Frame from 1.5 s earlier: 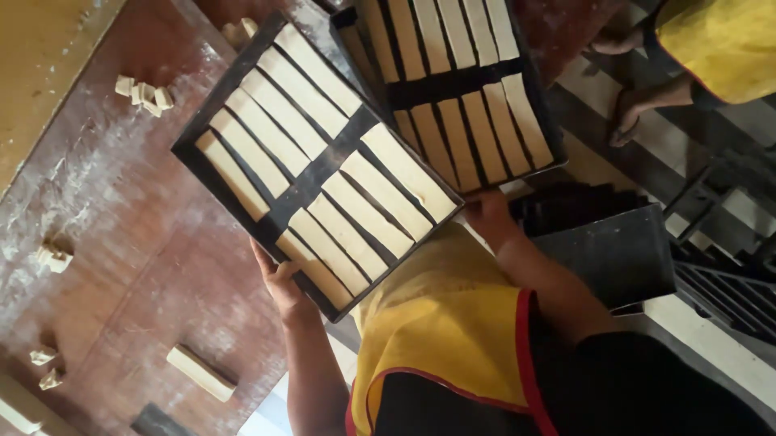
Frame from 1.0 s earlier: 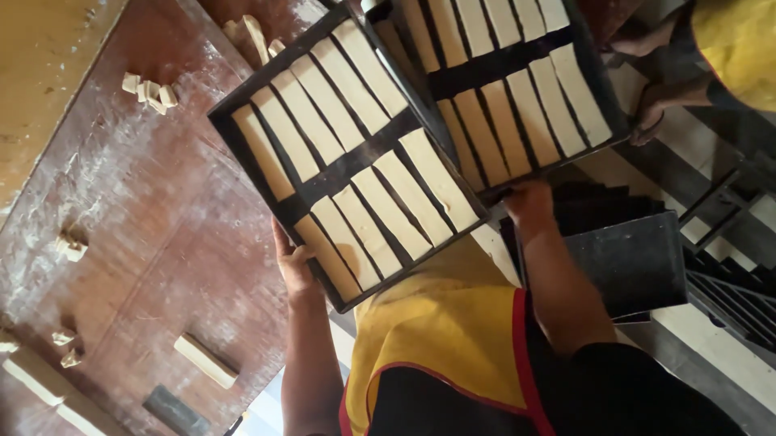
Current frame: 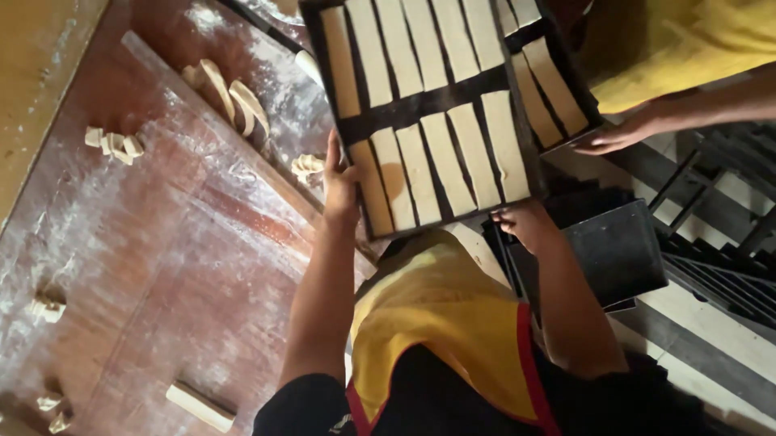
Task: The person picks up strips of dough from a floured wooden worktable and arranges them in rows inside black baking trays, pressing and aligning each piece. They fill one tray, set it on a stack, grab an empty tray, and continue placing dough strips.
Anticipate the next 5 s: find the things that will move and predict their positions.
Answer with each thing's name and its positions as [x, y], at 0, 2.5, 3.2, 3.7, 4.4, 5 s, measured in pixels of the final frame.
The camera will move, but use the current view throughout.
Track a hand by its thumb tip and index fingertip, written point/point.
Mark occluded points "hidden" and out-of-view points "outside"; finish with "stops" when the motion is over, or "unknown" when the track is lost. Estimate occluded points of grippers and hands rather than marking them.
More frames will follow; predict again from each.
black baking tray: hidden outside [203, 313] [201, 327] stops
left hand: [360, 174]/[337, 125] [306, 144]/[294, 132] [244, 414]/[231, 407] outside outside outside
right hand: [508, 203]/[499, 198] outside [251, 282]/[254, 271] [198, 389]/[196, 375] outside outside

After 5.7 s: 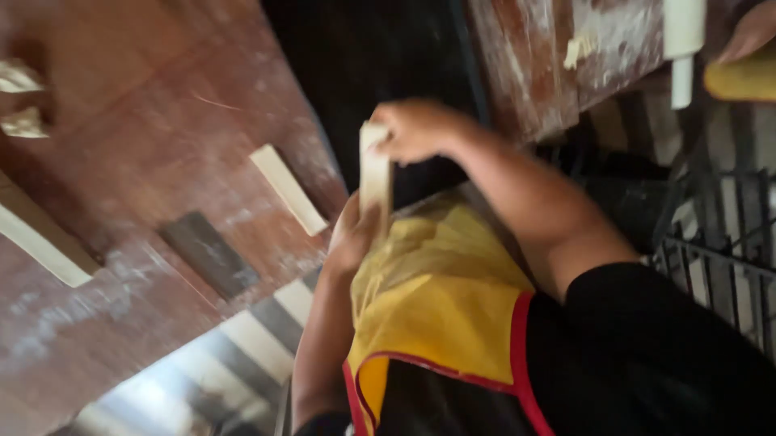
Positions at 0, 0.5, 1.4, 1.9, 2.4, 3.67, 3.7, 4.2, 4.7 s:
stack of dough strips: [376, 179] [495, 101] [389, 141] [389, 141] hidden hidden hidden hidden hidden
stack of dough strips: [289, 189] [289, 189] [282, 177] [353, 169] [480, 109] [476, 115] stops
left hand: [375, 200]/[378, 192] [488, 146]/[453, 135] [301, 205]/[282, 205] [361, 199]/[340, 178] [497, 141]/[469, 134] [452, 18]/outside [453, 16]/outside [399, 38]/[388, 34] [398, 40]/[390, 34]
right hand: [371, 152]/[370, 130] [477, 89]/[457, 71] [273, 163]/[254, 138] [354, 159]/[344, 139] [480, 73]/[476, 64] [481, 65]/[477, 58] [483, 64]/[478, 58] [482, 68]/[482, 65] [479, 77]/[481, 71]

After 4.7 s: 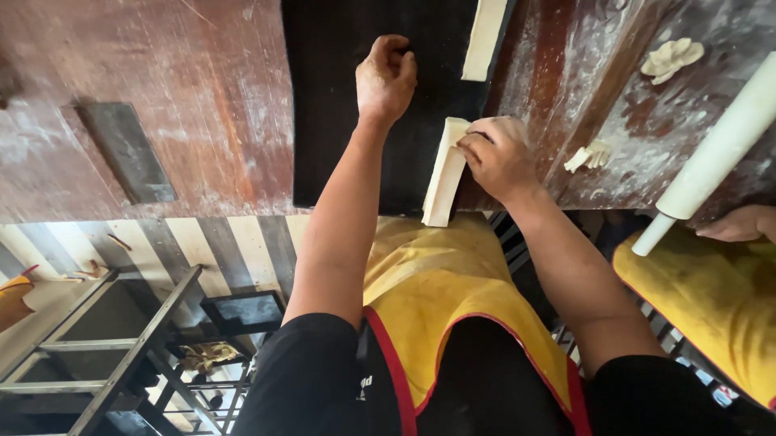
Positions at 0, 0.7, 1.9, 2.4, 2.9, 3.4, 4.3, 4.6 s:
dough strip: hidden hidden hidden [408, 6] [390, 18] stops
dough strip: hidden hidden hidden hidden [416, 164] [372, 12] [348, 27] [348, 27]
left hand: [410, 54]/[406, 43] [447, 50]/[422, 18] [412, 45]/[389, 17] [425, 40]/[395, 0] [398, 17]/outside [392, 18]/outside [349, 74]/[315, 47] [319, 70]/[312, 56]
right hand: [459, 146]/[462, 143] [459, 96]/[478, 57] [446, 138]/[452, 128] [463, 125]/[470, 103] [414, 130]/[417, 121] [464, 128]/[463, 112] [448, 134]/[450, 132] [366, 111]/[367, 104]

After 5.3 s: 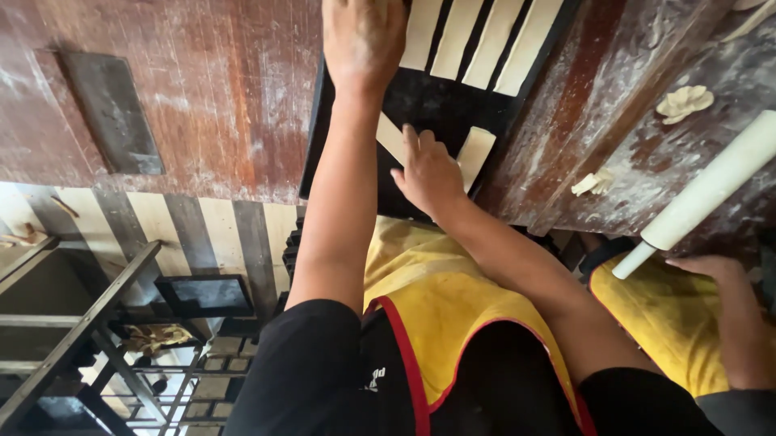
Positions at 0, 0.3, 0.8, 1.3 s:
dough strip: [395, 77] [383, 25] stops
dough strip: [392, 138] [349, 59] [349, 35] [348, 9]
left hand: [391, 0]/outside [344, 118]/[330, 108] [383, 109]/[341, 90] [410, 88]/[370, 45]
right hand: [396, 171]/[409, 126] [351, 108]/[370, 52] [385, 70]/[383, 42] outside

